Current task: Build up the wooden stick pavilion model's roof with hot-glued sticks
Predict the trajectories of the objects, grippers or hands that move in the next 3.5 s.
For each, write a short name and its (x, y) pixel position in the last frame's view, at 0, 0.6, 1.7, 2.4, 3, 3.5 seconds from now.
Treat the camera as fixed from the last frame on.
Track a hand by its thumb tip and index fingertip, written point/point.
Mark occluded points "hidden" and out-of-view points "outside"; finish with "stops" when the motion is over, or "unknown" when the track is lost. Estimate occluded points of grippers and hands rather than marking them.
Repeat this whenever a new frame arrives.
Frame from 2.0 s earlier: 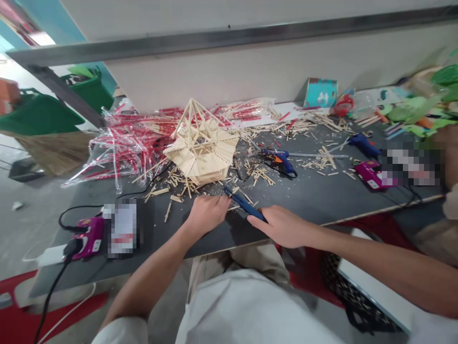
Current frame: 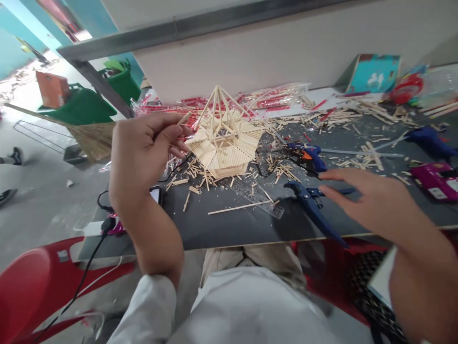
short wooden stick: (183, 120) (221, 123) (217, 133) (223, 134) stops
left hand: (186, 127)/(190, 124) (215, 121)/(208, 120) (206, 124)/(209, 135) (217, 137)/(213, 139) stops
right hand: (324, 186)/(320, 177) (227, 124)/(228, 119) (224, 136)/(225, 133) (227, 140)/(224, 133) (230, 140)/(235, 130) (231, 140)/(235, 133)

